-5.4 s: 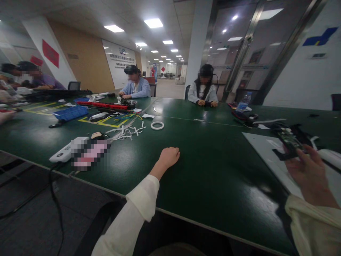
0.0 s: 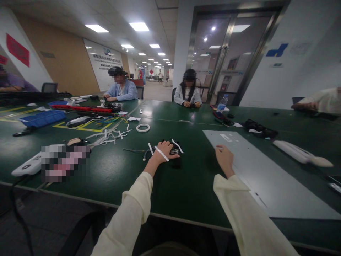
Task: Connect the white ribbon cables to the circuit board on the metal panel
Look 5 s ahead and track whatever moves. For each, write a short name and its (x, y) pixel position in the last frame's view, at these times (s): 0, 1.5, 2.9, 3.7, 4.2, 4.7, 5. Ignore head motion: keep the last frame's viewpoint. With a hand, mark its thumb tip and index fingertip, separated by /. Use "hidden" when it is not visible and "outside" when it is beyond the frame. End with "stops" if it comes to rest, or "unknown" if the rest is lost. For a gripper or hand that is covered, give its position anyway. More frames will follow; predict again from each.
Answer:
grey metal panel: (264, 171) (189, 165) (186, 168) stops
circuit board in black bracket with wires: (172, 151) (180, 152) (183, 157) stops
white tape strip: (151, 149) (157, 147) (165, 159) (165, 159) (164, 153) (168, 151) (170, 149)
white tape strip: (178, 146) (187, 145) (195, 154) stops
white tape strip: (162, 154) (168, 153) (157, 150) (157, 150) (155, 149) (147, 146) (145, 145)
left hand: (179, 156)/(172, 149) (188, 157)/(180, 150) (165, 149)/(165, 150) (165, 149)/(164, 151) (162, 144)/(163, 146) (157, 139)/(158, 140) (156, 138)/(156, 139)
right hand: (218, 149)/(217, 147) (179, 191)/(176, 191) (177, 196)/(174, 196) (175, 193)/(173, 193) (168, 164)/(167, 163) (175, 148)/(173, 150) (178, 145)/(177, 147)

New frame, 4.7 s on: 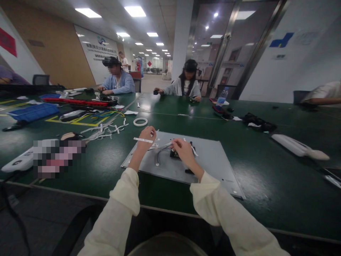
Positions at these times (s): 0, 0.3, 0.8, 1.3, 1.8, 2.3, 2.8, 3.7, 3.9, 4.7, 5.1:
white tape strip: (165, 145) (168, 143) (169, 136) (170, 138) (172, 141) (173, 142) (174, 141) (178, 136) (173, 137) (175, 136) (177, 139)
white tape strip: (143, 140) (141, 139) (139, 138) (147, 142) (151, 143) (151, 144) (151, 144) (147, 143) (149, 143) (155, 148) (160, 153)
left hand: (154, 133)/(155, 134) (154, 132)/(154, 133) (156, 132)/(156, 135) (168, 138)/(167, 140) (170, 141)/(170, 143) (170, 143)/(171, 145) (171, 142)/(173, 144) (168, 135)/(171, 134) (168, 135)/(171, 134) (174, 140)/(175, 137) (172, 141)/(176, 137)
right hand: (173, 142)/(171, 144) (176, 139)/(175, 141) (180, 136)/(180, 139) (178, 138)/(177, 139) (173, 140)/(175, 140) (172, 144)/(174, 141) (175, 142)/(175, 140) (183, 137)/(185, 135) (180, 139)/(180, 134) (180, 138)/(181, 136) (177, 140)/(179, 137)

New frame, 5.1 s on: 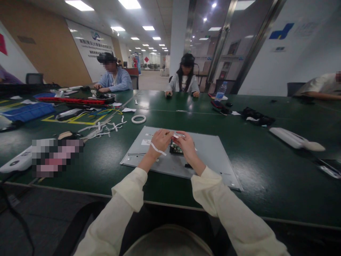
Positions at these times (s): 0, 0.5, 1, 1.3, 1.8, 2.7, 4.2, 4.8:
white tape strip: (175, 135) (177, 134) (172, 135) (162, 134) hidden hidden (98, 141) (98, 141)
white tape strip: (192, 146) (192, 146) (192, 146) (192, 146) (192, 146) (192, 146) (186, 139) (188, 139)
white tape strip: (158, 149) (159, 149) (157, 147) (152, 145) (102, 131) (99, 130) (161, 144) (161, 144)
left hand: (170, 137)/(175, 133) (171, 138)/(176, 132) (172, 136)/(172, 131) (163, 131)/(164, 132) (112, 127)/(110, 122) (106, 125)/(104, 126) (177, 143)/(175, 137) (178, 144)/(177, 137)
right hand: (175, 136)/(177, 133) (178, 133)/(178, 130) (176, 136)/(178, 128) (173, 138)/(176, 130) (172, 140)/(172, 132) (197, 129)/(198, 124) (191, 142)/(190, 141) (194, 137)/(193, 138)

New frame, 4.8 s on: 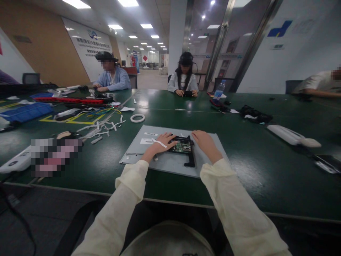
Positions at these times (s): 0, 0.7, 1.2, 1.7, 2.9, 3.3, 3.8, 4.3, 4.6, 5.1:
white tape strip: (160, 143) (160, 144) (159, 141) hidden hidden (174, 140) (186, 130) (184, 136) (193, 146) (193, 150)
left hand: (177, 142)/(176, 136) (177, 143)/(176, 135) (176, 136)/(176, 138) unknown
right hand: (193, 135)/(192, 136) (193, 129)/(191, 130) (186, 132)/(185, 134) (190, 130)/(187, 134) (182, 138)/(179, 126) (182, 133)/(177, 134) (195, 124)/(190, 124) (195, 134)/(192, 136) (198, 143)/(199, 139) (195, 148)/(195, 150)

